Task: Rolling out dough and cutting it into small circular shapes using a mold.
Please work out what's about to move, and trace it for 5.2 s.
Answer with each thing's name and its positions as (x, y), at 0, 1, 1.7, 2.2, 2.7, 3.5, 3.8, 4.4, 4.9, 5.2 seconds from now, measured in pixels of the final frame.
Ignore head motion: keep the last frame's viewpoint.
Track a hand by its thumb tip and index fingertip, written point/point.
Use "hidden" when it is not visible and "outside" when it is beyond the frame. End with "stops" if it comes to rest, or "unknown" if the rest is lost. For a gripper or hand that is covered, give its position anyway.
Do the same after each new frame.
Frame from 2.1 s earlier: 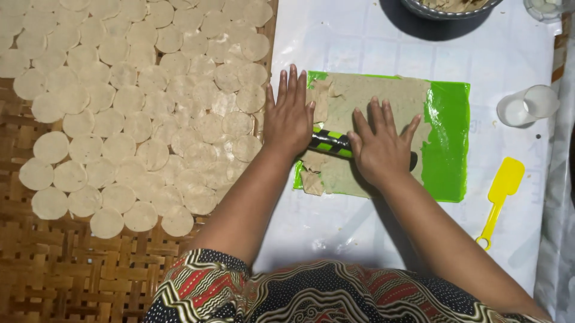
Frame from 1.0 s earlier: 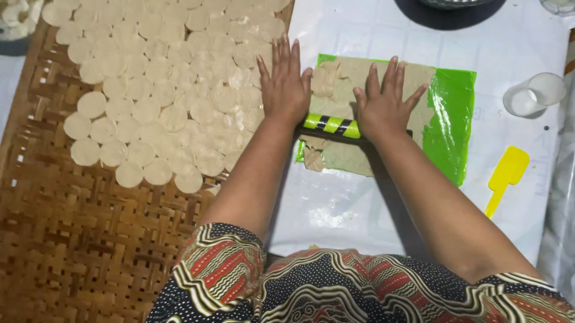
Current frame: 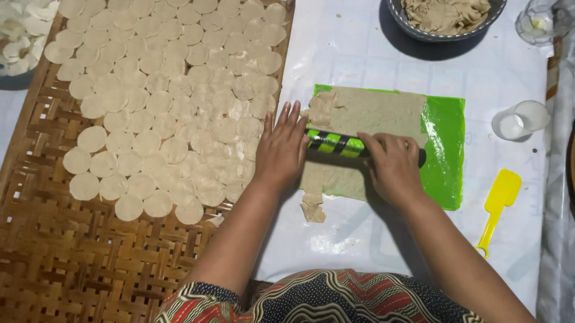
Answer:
green and black striped rolling pin: (352, 147) (353, 71) (343, 107) (333, 140) (336, 88) (336, 122) (330, 144) (336, 151) (332, 182) (334, 206)
left hand: (311, 138)/(307, 117) (308, 17)/(293, 2) (310, 71)/(298, 46) (299, 133)/(288, 109) (304, 29)/(288, 4) (303, 76)/(287, 50) (298, 122)/(288, 98) (304, 107)/(291, 87) (297, 160)/(288, 138) (294, 200)/(287, 175)
right hand: (366, 162)/(360, 135) (377, 30)/(384, 41) (363, 85)/(375, 68) (340, 162)/(361, 131) (353, 49)/(370, 25) (355, 85)/(367, 63) (344, 132)/(356, 111) (359, 115)/(369, 100) (349, 168)/(360, 144) (348, 215)/(357, 184)

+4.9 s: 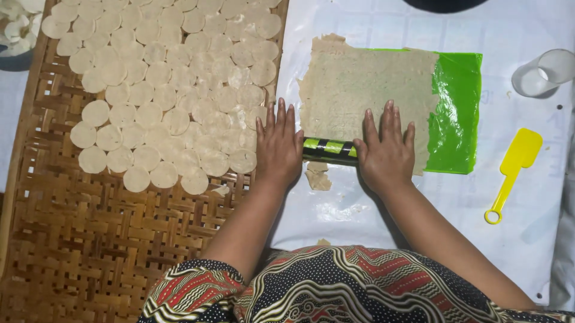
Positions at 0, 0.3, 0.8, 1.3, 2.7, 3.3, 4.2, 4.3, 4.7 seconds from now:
green and black striped rolling pin: (338, 152) (340, 181) (448, 150) (415, 154) stops
yellow plastic spatula: (514, 170) (514, 170) (514, 170) (520, 171) (383, 181) (348, 51) (342, 39) (344, 36) (333, 45)
dough scraps: (318, 178) (318, 178) (321, 190) (323, 201) (317, 199) (298, 181) (283, 167) (284, 167) (296, 174)
left hand: (302, 131)/(292, 108) (300, 172)/(292, 147) (329, 199)/(322, 171) (323, 203)/(321, 182) (328, 202)/(320, 181) (296, 187)/(298, 178) (287, 177)/(293, 169) (288, 179)/(292, 168) (297, 181)/(301, 171)
right hand: (357, 137)/(368, 111) (356, 185)/(365, 153) (434, 180)/(469, 157) (503, 189)/(522, 174) (404, 183)/(396, 181) (358, 59)/(360, 56) (337, 49)/(351, 34) (336, 46)/(353, 33) (338, 53)/(344, 50)

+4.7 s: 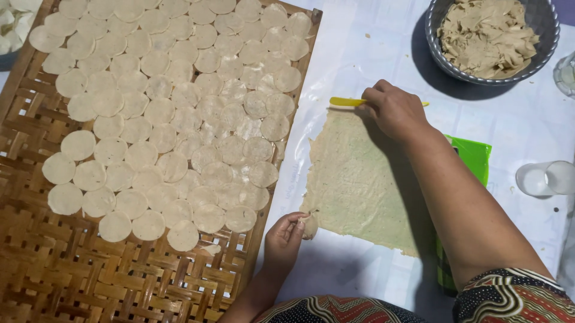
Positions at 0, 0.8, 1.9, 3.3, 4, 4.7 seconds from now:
green and black striped rolling pin: (442, 247) (442, 247) (442, 247) (490, 254) (479, 238) (473, 230)
yellow plastic spatula: (361, 102) (365, 85) (538, 254) outside stops
dough scraps: (308, 224) (309, 225) (364, 220) hidden (439, 237) hidden
left hand: (303, 227)/(307, 217) (302, 227)/(308, 218) (361, 222)/(357, 198) (425, 192)/(427, 162) (414, 180)/(410, 148) (416, 177)/(409, 148)
right hand: (361, 109)/(367, 106) (356, 97)/(372, 90) (514, 254)/(524, 248) (464, 243)/(458, 213) (466, 209)/(485, 184) (462, 201)/(484, 173)

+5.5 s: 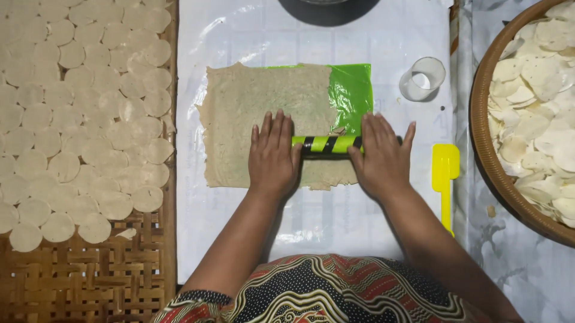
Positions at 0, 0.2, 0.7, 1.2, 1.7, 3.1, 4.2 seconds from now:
green and black striped rolling pin: (332, 145) (334, 126) (331, 129) (330, 80) (328, 102) (341, 145) (326, 193)
yellow plastic spatula: (446, 179) (446, 179) (446, 179) (446, 179) (446, 179) (446, 179) (448, 219)
left hand: (301, 142)/(289, 116) (298, 99)/(289, 77) (298, 133)/(286, 103) (287, 23)/outside (294, 119)/(291, 85) (315, 99)/(294, 71) (302, 225)/(288, 204)
right hand: (349, 143)/(363, 120) (354, 98)/(359, 81) (342, 138)/(365, 106) (368, 21)/(370, 31) (355, 119)/(356, 87) (355, 149)/(366, 128) (445, 228)/(458, 202)

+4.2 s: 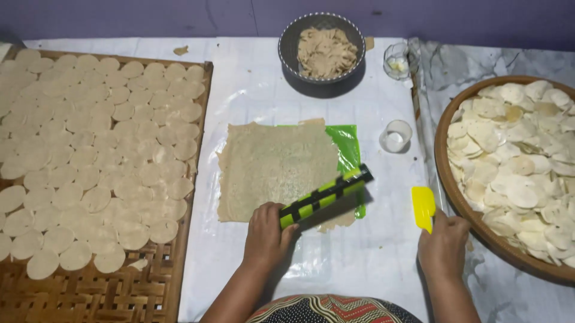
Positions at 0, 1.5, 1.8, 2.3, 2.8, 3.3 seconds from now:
green and black striped rolling pin: (316, 201) (256, 155) stops
yellow plastic spatula: (426, 220) (322, 13) (308, 20) (307, 14) (345, 68) (350, 101)
gray bowl of dough: (322, 48) (316, 16) stops
lump of dough: hidden hidden (309, 52) (305, 43) (340, 107) (338, 133)
left hand: (294, 228)/(282, 208) (301, 51)/(279, 37) (299, 48)/(273, 36) (300, 55)/(276, 33) (300, 99)/(302, 80) (310, 136)/(315, 116)
right hand: (428, 235)/(436, 210) (339, 35)/(337, 34) (326, 51)/(328, 51) (322, 41)/(323, 46) (358, 110)/(362, 115) (358, 144)/(346, 125)

